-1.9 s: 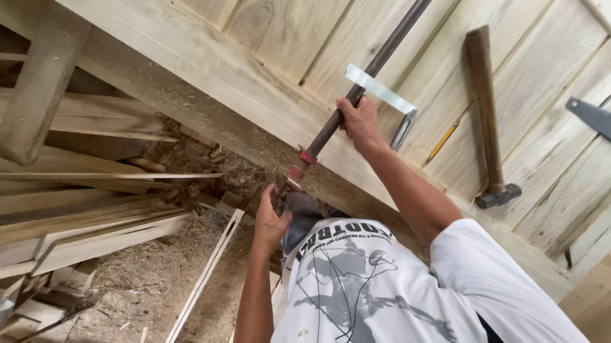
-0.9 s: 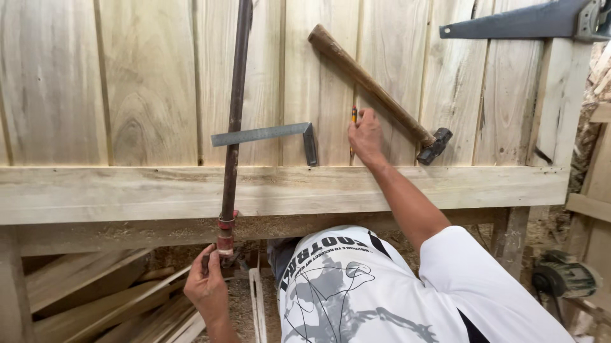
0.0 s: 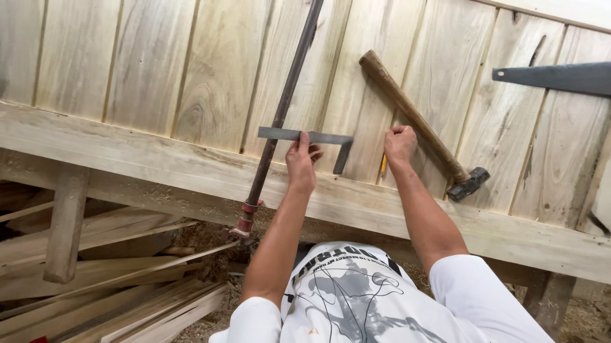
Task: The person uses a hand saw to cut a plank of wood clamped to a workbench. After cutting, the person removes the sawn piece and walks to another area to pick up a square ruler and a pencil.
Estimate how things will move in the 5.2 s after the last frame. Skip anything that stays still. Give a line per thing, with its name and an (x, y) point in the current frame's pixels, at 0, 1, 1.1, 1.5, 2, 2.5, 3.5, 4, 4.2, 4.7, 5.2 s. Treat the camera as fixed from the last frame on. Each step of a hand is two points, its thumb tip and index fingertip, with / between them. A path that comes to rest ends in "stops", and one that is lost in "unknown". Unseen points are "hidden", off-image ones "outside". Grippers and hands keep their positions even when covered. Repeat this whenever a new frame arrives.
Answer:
long pipe clamp with red jaws: (283, 107) (281, 59) (278, 69) (251, 114) (239, 234) outside outside outside outside outside outside
metal try square: (313, 137) (213, 224) (206, 220) (194, 227) (205, 342) outside outside outside outside outside outside
yellow pencil: (386, 158) (327, 75) (320, 69) (311, 93) (297, 135) (209, 324) hidden hidden hidden hidden hidden
left hand: (304, 136)/(313, 137) (228, 224)/(229, 233) (228, 221)/(229, 229) (212, 236)/(210, 243) (228, 339)/(227, 341) outside outside outside unknown
right hand: (388, 131)/(393, 132) (306, 22)/(312, 31) (302, 19)/(308, 23) outside (286, 67)/(275, 79) (149, 279)/(164, 286) outside/(20, 332) (31, 295)/(41, 285) (30, 288)/(37, 278) (13, 282)/(20, 277) outside

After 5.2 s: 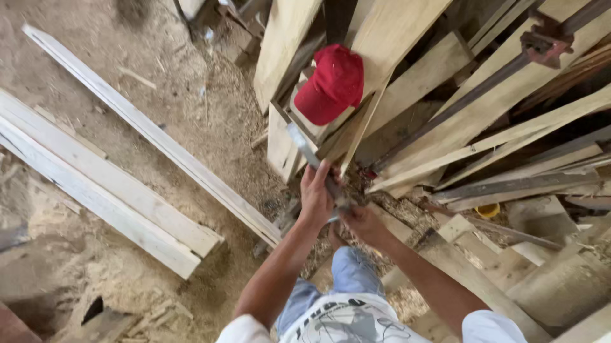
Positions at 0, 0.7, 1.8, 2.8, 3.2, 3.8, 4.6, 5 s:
metal try square: (317, 164) (416, 207) (142, 77) outside outside outside outside outside
yellow pencil: hidden (407, 299) hidden hidden hidden outside outside outside
red baseball cap: (330, 84) (361, 100) (93, 155) outside outside outside outside outside
left hand: (325, 161)/(327, 161) (313, 129)/(316, 125) (83, 182)/(83, 182) outside/(6, 94) outside outside outside outside
right hand: (339, 217)/(338, 218) (411, 248)/(407, 261) (139, 118)/(156, 122) outside outside outside outside outside

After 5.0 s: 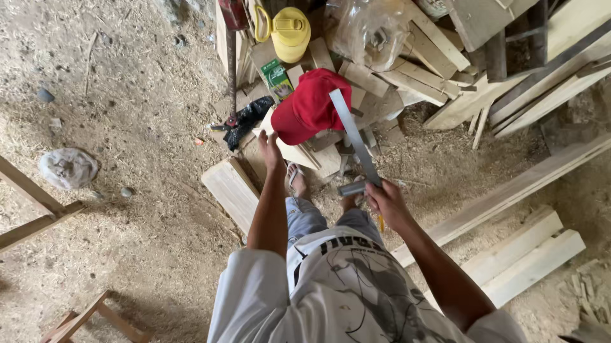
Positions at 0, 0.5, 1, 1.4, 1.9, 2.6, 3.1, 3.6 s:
metal try square: (359, 148) (333, 98) (329, 84) stops
yellow pencil: (380, 221) (340, 155) (352, 159) (359, 162) (325, 114) (322, 113) (315, 114) (315, 114)
left hand: (273, 135)/(263, 131) (254, 213)/(246, 213) (256, 179)/(254, 178) (249, 139)/(252, 138) (262, 155)/(266, 159) (249, 180)/(251, 178) (239, 212)/(243, 214) (241, 243)/(255, 242)
right hand: (368, 186)/(364, 193) (338, 116)/(341, 121) (360, 135)/(354, 131) (369, 136)/(362, 136) (336, 93)/(339, 90) (337, 94)/(346, 94) outside outside

